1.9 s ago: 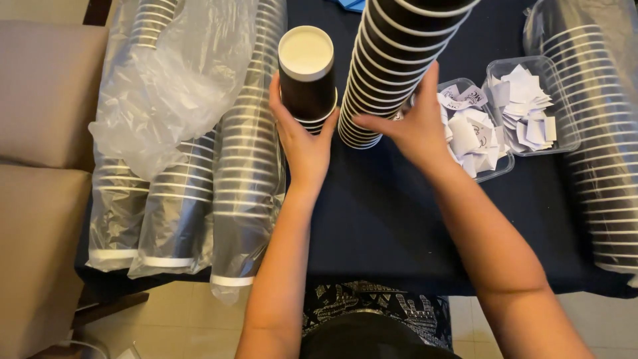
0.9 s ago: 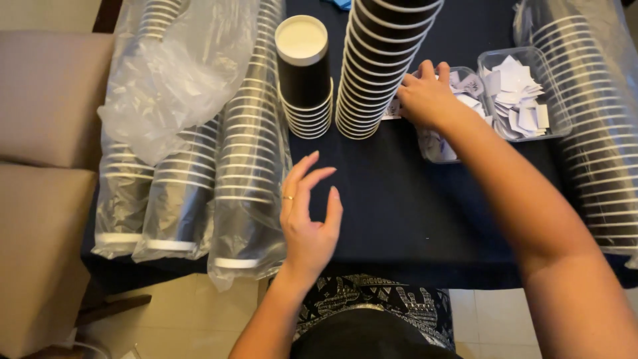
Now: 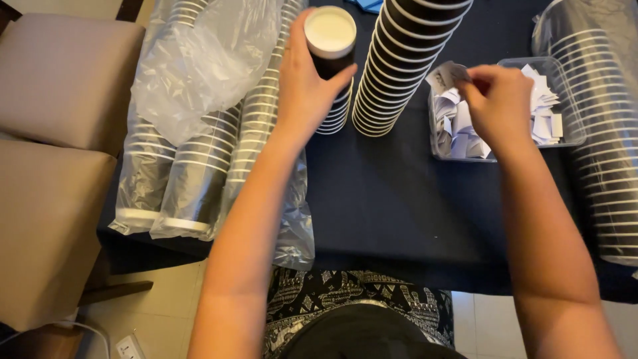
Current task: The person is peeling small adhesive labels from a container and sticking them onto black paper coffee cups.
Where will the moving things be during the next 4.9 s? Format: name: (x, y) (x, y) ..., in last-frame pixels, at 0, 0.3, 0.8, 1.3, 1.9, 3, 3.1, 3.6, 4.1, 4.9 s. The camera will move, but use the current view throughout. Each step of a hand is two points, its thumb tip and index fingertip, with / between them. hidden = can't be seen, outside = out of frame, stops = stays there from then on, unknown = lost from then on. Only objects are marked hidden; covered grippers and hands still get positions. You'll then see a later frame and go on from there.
black paper cup: (331, 50) (320, 49) (385, 191) (362, 175) (368, 184) (369, 179) stops
white MC logo label: (447, 77) (470, 134) (459, 179) (450, 185) (432, 204) (388, 241) (388, 242) (387, 242) (389, 241) (382, 218)
left hand: (355, 69)/(313, 12) (345, 57)/outside (373, 207)/(346, 172) (377, 196)/(368, 169) (391, 224)/(333, 169) (409, 257)/(403, 231) (409, 258)/(402, 232) (408, 259)/(401, 232) (413, 262)/(407, 241) (362, 233)/(358, 235)
right hand: (458, 79)/(457, 83) (461, 143)/(462, 150) (453, 185)/(460, 174) (453, 189)/(454, 185) (437, 209)/(446, 209) (409, 259)/(410, 256) (409, 260)/(410, 257) (408, 260)/(407, 257) (407, 261)/(407, 259) (549, 156)/(546, 164)

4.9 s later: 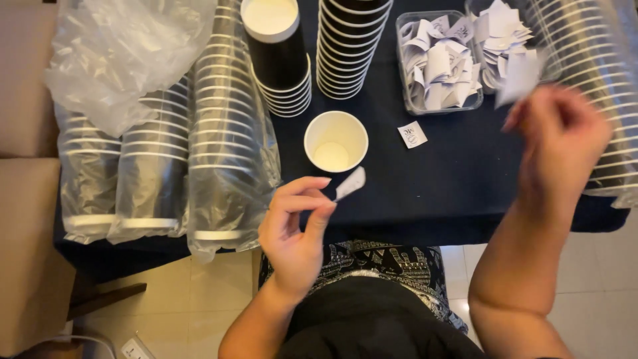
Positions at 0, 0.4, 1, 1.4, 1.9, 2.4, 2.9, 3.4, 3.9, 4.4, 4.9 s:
black paper cup: (336, 144) (336, 144) (337, 150) (355, 168) (346, 185) (350, 177) (356, 181) (356, 181) (365, 188) (392, 184) (532, 125)
white MC logo label: (350, 183) (365, 187) (431, 157) (423, 168) (425, 183) (380, 193) (368, 194) (366, 189) (371, 192) (394, 211) (507, 146)
left hand: (330, 203)/(326, 206) (362, 212)/(345, 205) (354, 178)/(288, 121) (362, 180)/(350, 145) (334, 176)/(346, 148) (369, 204)/(319, 131) (374, 218)/(332, 141) (370, 201)/(340, 150) (361, 188)/(351, 153) (387, 210)/(361, 152) (302, 57)/(233, 9)
right hand: (522, 92)/(520, 102) (481, 113)/(482, 127) (438, 169)/(434, 154) (438, 171)/(434, 162) (433, 186)/(429, 179) (390, 184)/(394, 189) (374, 186)/(383, 191) (375, 185)/(379, 184) (373, 178)/(401, 184) (393, 212)/(431, 128) (492, 138)/(621, 140)

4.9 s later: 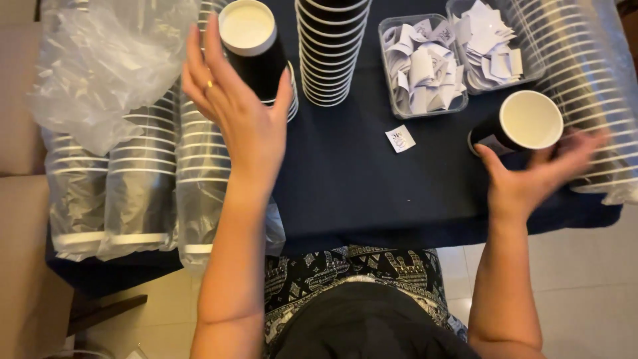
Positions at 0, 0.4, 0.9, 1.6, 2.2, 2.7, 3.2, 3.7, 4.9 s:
black paper cup: (255, 48) (245, 36) (280, 90) (335, 146) (358, 166) (346, 142) (340, 145) stops
white MC logo label: (400, 139) (400, 139) (398, 141) (386, 194) (402, 202) (421, 173) (389, 203) (365, 194) (366, 197)
left hand: (284, 67)/(211, 24) (276, 38)/outside (290, 124)/(194, 79) (321, 168)/(321, 162) (368, 205)/(329, 146) (366, 171)/(321, 114) (376, 209)/(386, 216) (376, 213)/(362, 193) (380, 217)/(362, 196)
right hand: (480, 138)/(603, 136) (394, 153)/(420, 137) (397, 154)/(409, 136) (395, 189)/(399, 185) (406, 195)/(406, 192) (426, 172)/(431, 163) (397, 205)/(411, 185) (387, 216)/(388, 210) (385, 218)/(387, 220)

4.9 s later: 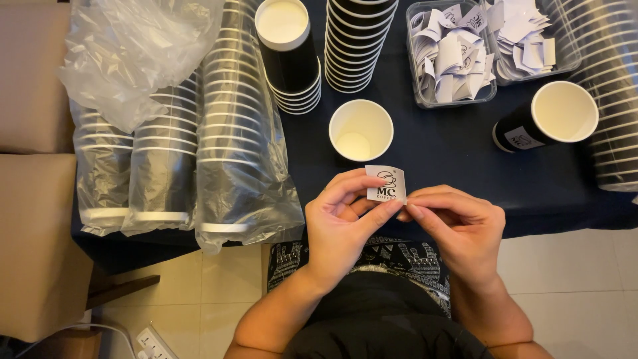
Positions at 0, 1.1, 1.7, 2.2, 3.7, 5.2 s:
black paper cup: (361, 132) (361, 132) (361, 132) (361, 132) (356, 160) (377, 177)
white MC logo label: (386, 184) (383, 184) (404, 191) (372, 164) (438, 168) (387, 191)
left hand: (399, 206)/(381, 184) (396, 205)/(379, 183) (414, 220)/(404, 192) (347, 180)/(350, 180) (376, 174)/(367, 138) (384, 185)/(362, 149)
right hand: (404, 208)/(405, 210) (401, 206)/(403, 208) (399, 208)/(404, 206) (561, 78)/(554, 82) (453, 168)/(451, 167) (399, 188)/(403, 185)

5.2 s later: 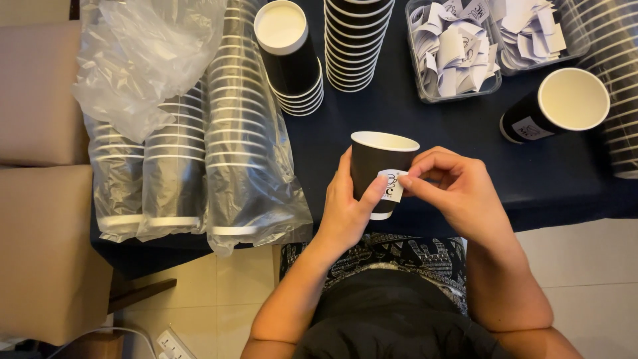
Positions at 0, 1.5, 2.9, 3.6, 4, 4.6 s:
black paper cup: (381, 172) (398, 176) (571, 90) stops
white MC logo label: hidden hidden hidden (416, 138) (390, 150) (386, 157)
left hand: (387, 180)/(364, 145) (380, 176)/(377, 150) (354, 174)/(345, 136) (399, 169)/(395, 146) (388, 169)/(379, 142) (401, 185)/(376, 150)
right hand: (403, 182)/(407, 179) (431, 146)/(441, 149) (474, 52)/(482, 63) (433, 129)/(433, 138) (407, 177)/(407, 167) (404, 181)/(404, 181)

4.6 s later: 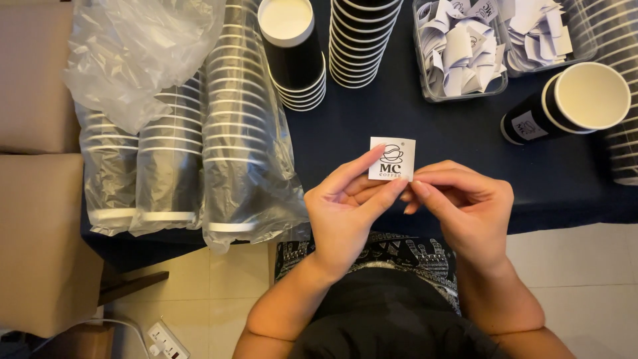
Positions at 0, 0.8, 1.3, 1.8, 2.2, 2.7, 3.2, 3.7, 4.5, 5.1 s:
white MC logo label: (392, 160) (396, 166) (396, 167) (397, 168) (397, 168) (397, 170) (398, 169) (397, 168) (402, 141) (408, 134)
left hand: (406, 189)/(381, 152) (410, 196)/(384, 154) (411, 198)/(385, 156) (409, 198)/(385, 155) (410, 200)/(385, 157) (410, 201)/(385, 158) (407, 198)/(388, 155) (407, 198)/(387, 157) (371, 153)/(376, 155) (407, 168)/(399, 160)
right hand: (409, 185)/(409, 185) (415, 190)/(414, 195) (414, 191)/(413, 196) (416, 192)/(416, 196) (415, 193)/(414, 197) (416, 193)/(418, 199) (416, 194)/(416, 200) (416, 192)/(417, 199) (589, 74)/(598, 83) (464, 149)/(454, 138)

